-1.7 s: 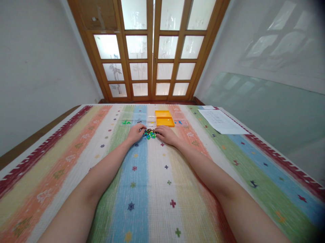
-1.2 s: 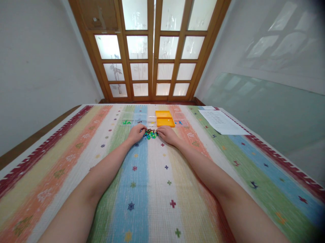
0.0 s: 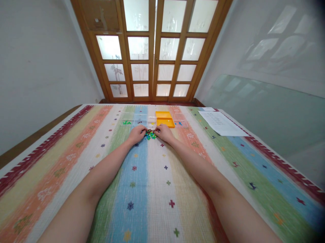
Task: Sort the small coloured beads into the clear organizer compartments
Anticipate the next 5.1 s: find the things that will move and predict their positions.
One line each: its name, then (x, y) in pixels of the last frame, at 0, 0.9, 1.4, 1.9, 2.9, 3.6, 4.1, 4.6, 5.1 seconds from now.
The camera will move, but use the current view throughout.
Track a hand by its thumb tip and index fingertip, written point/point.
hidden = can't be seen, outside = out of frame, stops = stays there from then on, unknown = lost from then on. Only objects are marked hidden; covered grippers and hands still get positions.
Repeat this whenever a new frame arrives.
small dark bead: hidden hidden hidden hidden hidden (144, 133) (141, 128) (138, 123) (138, 121)
left hand: (145, 131)/(148, 132) (145, 132)/(148, 132) (146, 133)/(149, 133) (143, 131)/(145, 131) (143, 134)/(144, 134) (143, 134)/(144, 134) (141, 130)/(142, 129) (138, 126)/(138, 125) (137, 124)/(137, 122)
right hand: (156, 132)/(156, 132) (163, 125)/(160, 125) (168, 123)/(165, 120) (169, 123)/(165, 122) (164, 127)/(161, 127) stops

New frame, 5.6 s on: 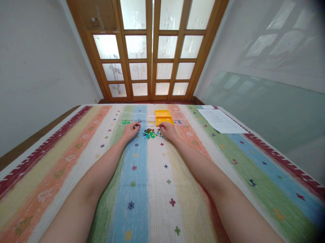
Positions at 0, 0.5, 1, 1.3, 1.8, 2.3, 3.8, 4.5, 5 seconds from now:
small dark bead: hidden hidden (144, 132) (141, 126) (138, 124) hidden hidden hidden hidden
left hand: (139, 127)/(141, 127) (142, 135)/(145, 135) (143, 134)/(144, 134) (140, 128)/(141, 128) (136, 126)/(138, 125) (136, 125)/(138, 120) (137, 126)/(139, 122) (138, 127)/(141, 123) (140, 128)/(142, 127)
right hand: (162, 127)/(158, 127) (162, 128)/(158, 127) (161, 128)/(158, 128) (161, 128)/(158, 128) (161, 128)/(158, 128) (161, 128)/(158, 128) (146, 143)/(141, 138) (147, 137)/(144, 135) (179, 117)/(176, 116)

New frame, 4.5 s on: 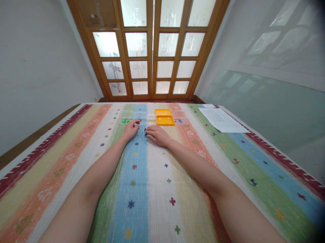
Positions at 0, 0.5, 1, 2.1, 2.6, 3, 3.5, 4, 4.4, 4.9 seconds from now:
left hand: (138, 125)/(141, 122) (140, 127)/(142, 126) stops
right hand: (148, 136)/(144, 134) (180, 116)/(177, 114) (176, 117)/(172, 116) (163, 122)/(162, 126) (184, 116)/(181, 119) (173, 117)/(171, 118) (145, 138)/(141, 134) (145, 140)/(143, 139) (145, 140)/(146, 139) (161, 122)/(159, 124)

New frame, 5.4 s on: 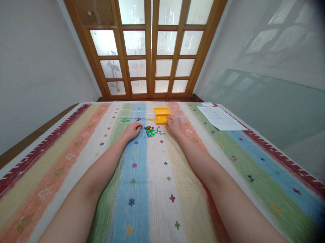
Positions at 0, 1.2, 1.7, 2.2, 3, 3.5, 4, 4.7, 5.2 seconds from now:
left hand: (140, 128)/(143, 128) (149, 134)/(153, 132) (149, 134)/(154, 133) (148, 133)/(153, 133) (148, 133)/(153, 132) (147, 131)/(150, 130) (132, 124)/(132, 120) (133, 125)/(133, 120) (134, 125)/(135, 122)
right hand: (168, 118)/(165, 119) (158, 130)/(157, 130) (156, 132)/(155, 132) (158, 128)/(157, 129) (158, 125)/(155, 123) (156, 124)/(152, 121) (162, 123)/(160, 122) (173, 121)/(172, 119) (170, 122)/(169, 122)

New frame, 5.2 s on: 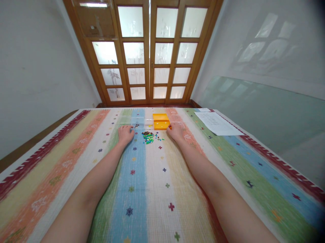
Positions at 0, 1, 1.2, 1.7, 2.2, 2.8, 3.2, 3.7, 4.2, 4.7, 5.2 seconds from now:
left hand: (133, 130)/(133, 128) (143, 136)/(148, 133) (143, 137)/(150, 135) (145, 137)/(150, 135) (145, 138)/(151, 136) (138, 131)/(144, 126) (134, 130)/(135, 122) (138, 130)/(140, 127) (141, 135)/(144, 135) (142, 135)/(143, 135) (141, 131)/(141, 131)
right hand: (168, 128)/(167, 127) (157, 132)/(156, 132) (157, 132)/(156, 132) stops

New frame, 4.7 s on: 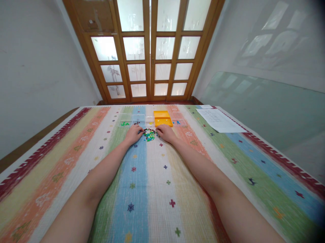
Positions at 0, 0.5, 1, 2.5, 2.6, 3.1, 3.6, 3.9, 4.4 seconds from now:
small green bead: hidden (141, 126) (127, 121) hidden hidden hidden hidden hidden hidden
left hand: (143, 132)/(144, 133) (141, 129)/(142, 129) (128, 122)/(128, 122) (147, 133)/(149, 132) (147, 134)/(149, 132) (147, 134)/(150, 133) stops

